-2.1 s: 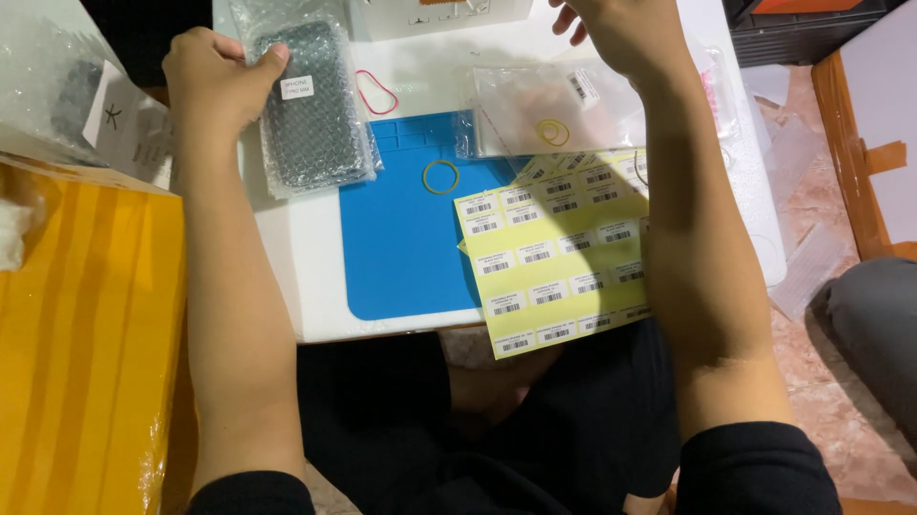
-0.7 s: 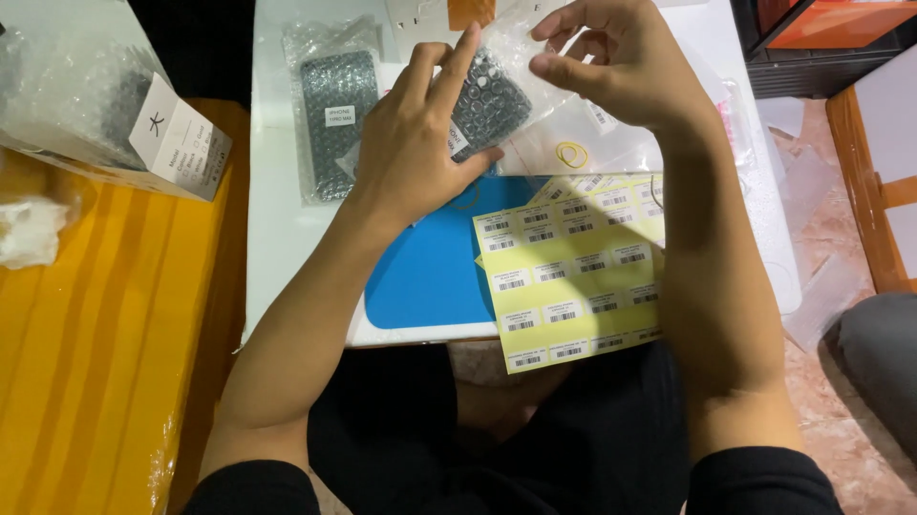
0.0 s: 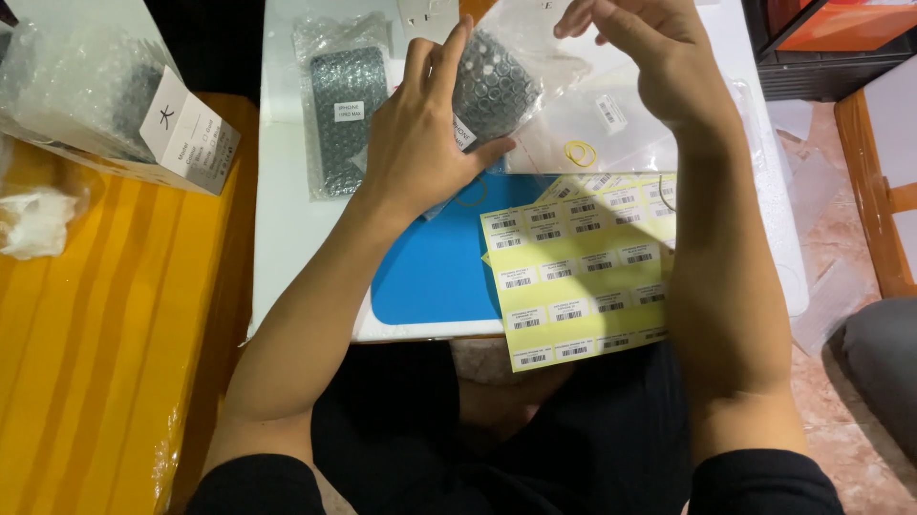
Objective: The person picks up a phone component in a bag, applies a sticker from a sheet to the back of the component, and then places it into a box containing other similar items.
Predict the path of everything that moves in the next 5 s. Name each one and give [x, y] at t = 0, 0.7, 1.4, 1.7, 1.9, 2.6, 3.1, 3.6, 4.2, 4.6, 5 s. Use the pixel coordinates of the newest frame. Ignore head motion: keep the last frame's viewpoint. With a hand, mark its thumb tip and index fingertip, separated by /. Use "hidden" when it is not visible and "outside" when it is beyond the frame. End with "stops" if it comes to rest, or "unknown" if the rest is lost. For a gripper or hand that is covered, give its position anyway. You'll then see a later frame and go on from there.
dark green phone back housing: [466, 114] [477, 116] [557, 62] [618, 29] [639, 6] [546, 96] outside outside outside [422, 12] [452, 68]
clear bubble wrap bag with white label: [480, 103] [485, 110] [519, 107] [499, 136] [478, 149] [458, 218] [457, 195] stops
left hand: [522, 138]/[463, 25] [520, 145]/[493, 35] [530, 158]/[492, 41] [516, 177]/[481, 57] [498, 195]/[467, 74] [513, 154]/[526, 114] [422, 44]/[408, 2] [461, 70]/[447, 18] [431, 54]/[423, 11] [413, 56]/[419, 20] [438, 72]/[492, 76]
right hand: [593, 8]/[568, 33] [610, 48]/[608, 53] [618, 22]/[630, 14] outside outside outside [485, 113]/[480, 15] [465, 124]/[474, 14] [476, 100]/[489, 27] [472, 139]/[482, 99] [451, 201]/[466, 153]

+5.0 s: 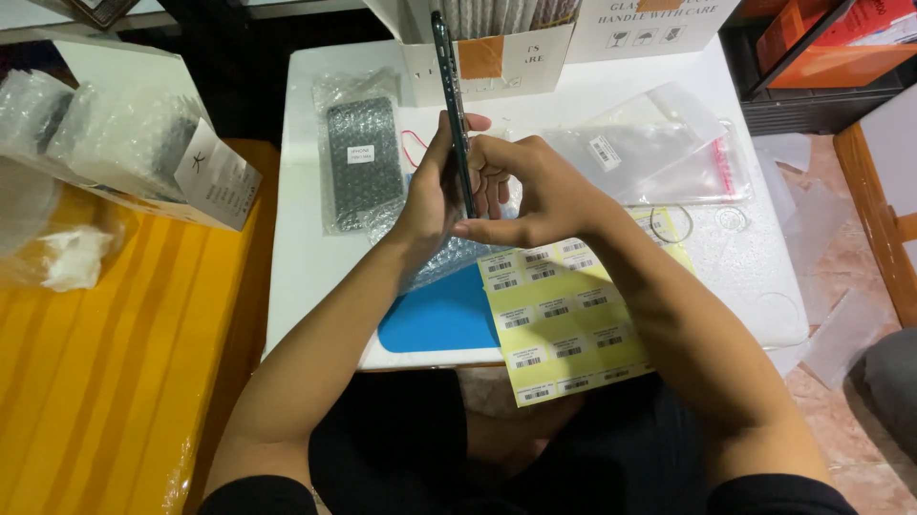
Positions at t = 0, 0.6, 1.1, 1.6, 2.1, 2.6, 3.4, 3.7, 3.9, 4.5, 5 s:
dark green phone back housing: [454, 117] [499, 142] [483, 116] [473, 84] [473, 75] [477, 84] [471, 127] [468, 122] [474, 138] [494, 160] [464, 183]
left hand: [442, 121]/[491, 123] [493, 149]/[512, 137] [472, 136]/[469, 130] [434, 115]/[446, 71] [426, 103]/[435, 63] [444, 120]/[463, 81] [494, 194]/[423, 59] [488, 180]/[464, 110] [499, 198]/[485, 162] [519, 217]/[518, 163] [441, 157]/[475, 139]
right hand: [454, 234]/[468, 191] [496, 188]/[510, 202] [525, 110]/[541, 147] [503, 118]/[511, 62] [501, 111]/[516, 71] [506, 104]/[512, 42] [480, 228]/[466, 79] [475, 223]/[455, 97] [462, 208]/[464, 89] [472, 158]/[467, 95] [481, 182]/[458, 113]

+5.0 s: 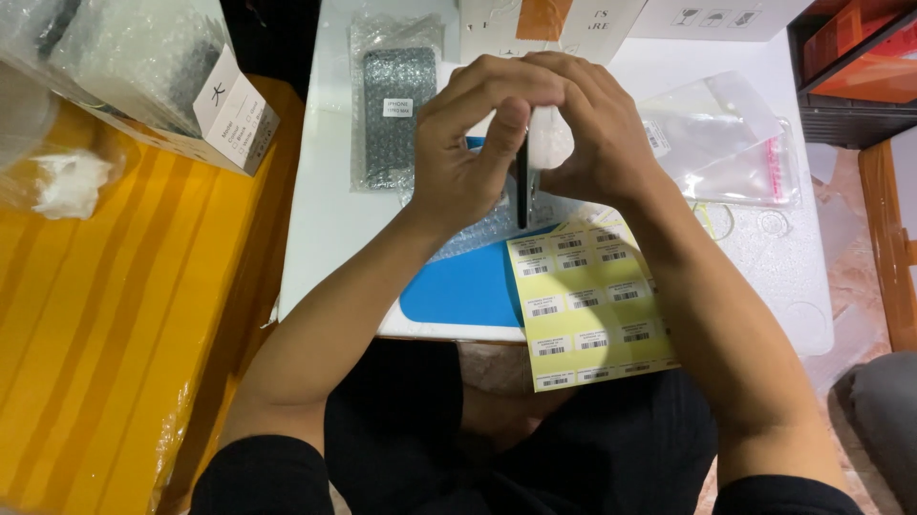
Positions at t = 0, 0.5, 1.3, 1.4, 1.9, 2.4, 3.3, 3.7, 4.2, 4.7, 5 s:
dark green phone back housing: [526, 150] [522, 110] [596, 85] [592, 86] [584, 93] [571, 83] [586, 95] [562, 83] [545, 82] [562, 77] [619, 110]
left hand: [529, 115]/[560, 102] [516, 75]/[506, 5] [603, 214]/[620, 113] [609, 196]/[625, 129] [613, 208]/[624, 106] [591, 161]/[593, 137] [571, 129]/[585, 96] [552, 105]/[575, 121] [506, 83]/[570, 129] [529, 95]/[565, 72] [579, 145]/[597, 109]
right hand: [529, 152]/[524, 72] [538, 171]/[511, 53] [617, 93]/outside [621, 84]/outside [603, 49]/[552, 96] [583, 74]/[569, 23] [603, 74]/outside [564, 143]/[560, 21] [523, 213]/[529, 81] [572, 132]/[581, 78] [645, 57]/outside

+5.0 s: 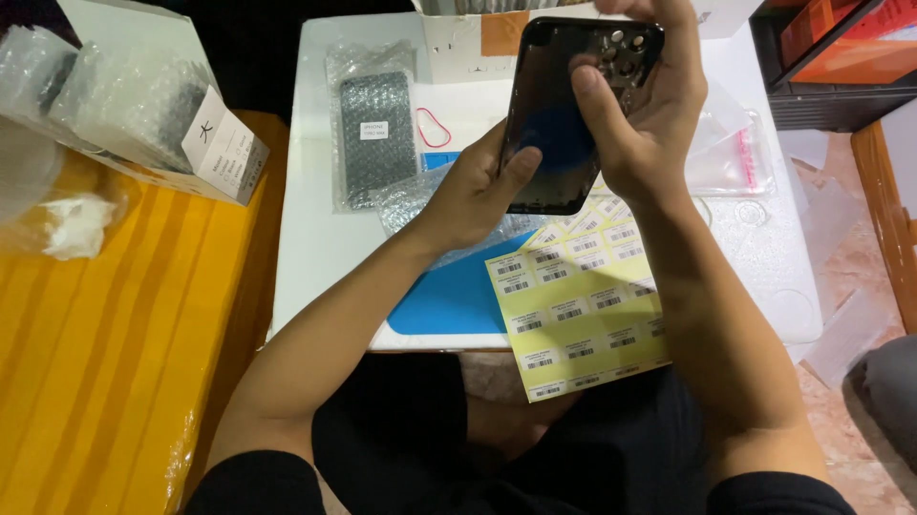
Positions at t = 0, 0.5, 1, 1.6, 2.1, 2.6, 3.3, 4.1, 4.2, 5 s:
dark green phone back housing: [570, 117] [532, 111] [538, 88] [533, 80] [531, 81] [540, 71] [526, 72] [524, 70] [523, 70] [514, 90]
left hand: [535, 153]/[557, 117] [512, 129]/[509, 109] [506, 115]/[534, 90] [484, 117]/[529, 109] [490, 115]/[535, 104] [506, 142]/[552, 115] [497, 144]/[544, 101] [498, 142]/[546, 93] [496, 141]/[540, 90] [504, 130]/[510, 66]
right hand: [586, 66]/outside [555, 143]/[544, 28] [508, 142]/outside [492, 122]/[546, 50] [496, 119]/[544, 45] [504, 128]/[557, 49] [507, 128]/[527, 41] [516, 121]/[532, 47] [515, 123]/[531, 46] [523, 125]/[528, 24]

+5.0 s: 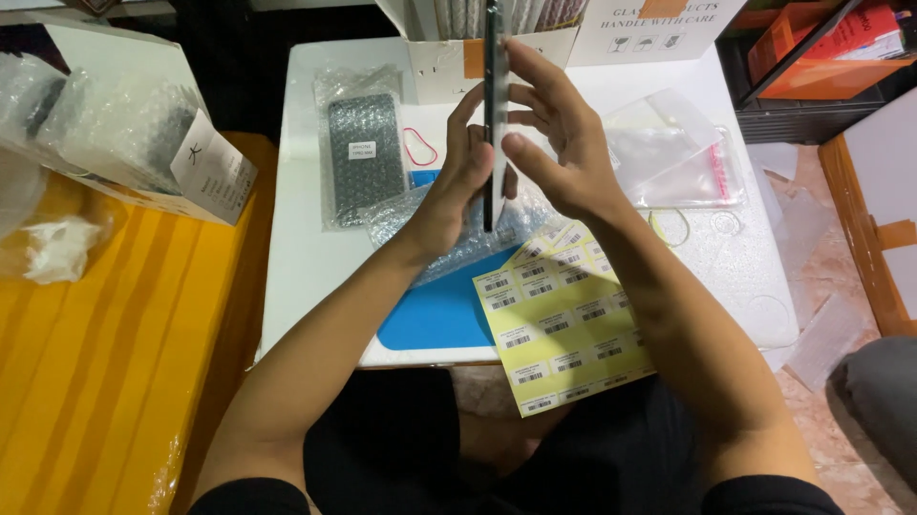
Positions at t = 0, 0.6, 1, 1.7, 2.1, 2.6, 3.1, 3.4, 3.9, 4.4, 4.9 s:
dark green phone back housing: [494, 112] [455, 100] [497, 151] [508, 123] [516, 112] [522, 123] [518, 126] [515, 114] [516, 121] [535, 137] [521, 178]
left hand: [486, 148]/[491, 89] [466, 114]/[472, 104] [518, 210]/[500, 96] [533, 184]/[479, 93] [494, 138]/[486, 105] [504, 145]/[492, 112] [486, 134]/[489, 101] [484, 133]/[482, 98] [490, 138]/[485, 104] [537, 199]/[509, 100] [523, 194]/[503, 100]
right hand: [504, 144]/[506, 51] [484, 203]/[468, 89] [509, 218]/[491, 84] [551, 113]/[509, 121] [567, 71]/[544, 94] [555, 72]/[538, 58] [543, 82]/[546, 20] [519, 104]/[547, 25] [522, 103]/[552, 21] [543, 103]/[539, 46] [519, 155]/[490, 129]

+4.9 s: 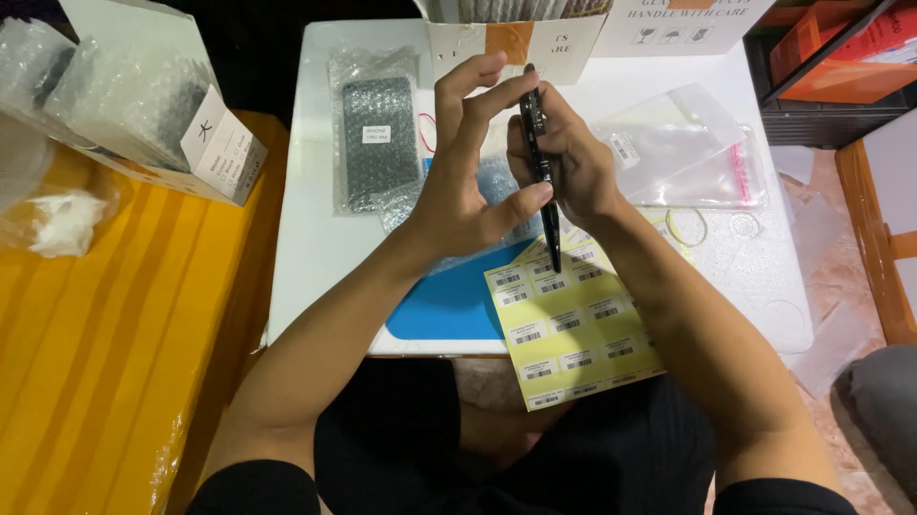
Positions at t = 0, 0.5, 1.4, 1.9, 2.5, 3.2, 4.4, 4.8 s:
dark green phone back housing: [543, 169] [531, 188] [505, 196] [571, 131] [527, 130] [514, 101] [491, 96] [483, 105]
left hand: [545, 185]/[531, 85] [542, 202]/[539, 136] [480, 118]/[506, 98] [574, 238]/[551, 118] [568, 221]/[568, 153] [504, 163]/[495, 107] [490, 117]/[498, 92] [474, 103]/[497, 104]
right hand: [540, 144]/[511, 117] [521, 176]/[504, 154] [493, 147]/[462, 164] [558, 104]/[525, 119] [499, 179]/[512, 173] [541, 98]/[533, 124] [498, 196]/[513, 64] [497, 227]/[482, 108]

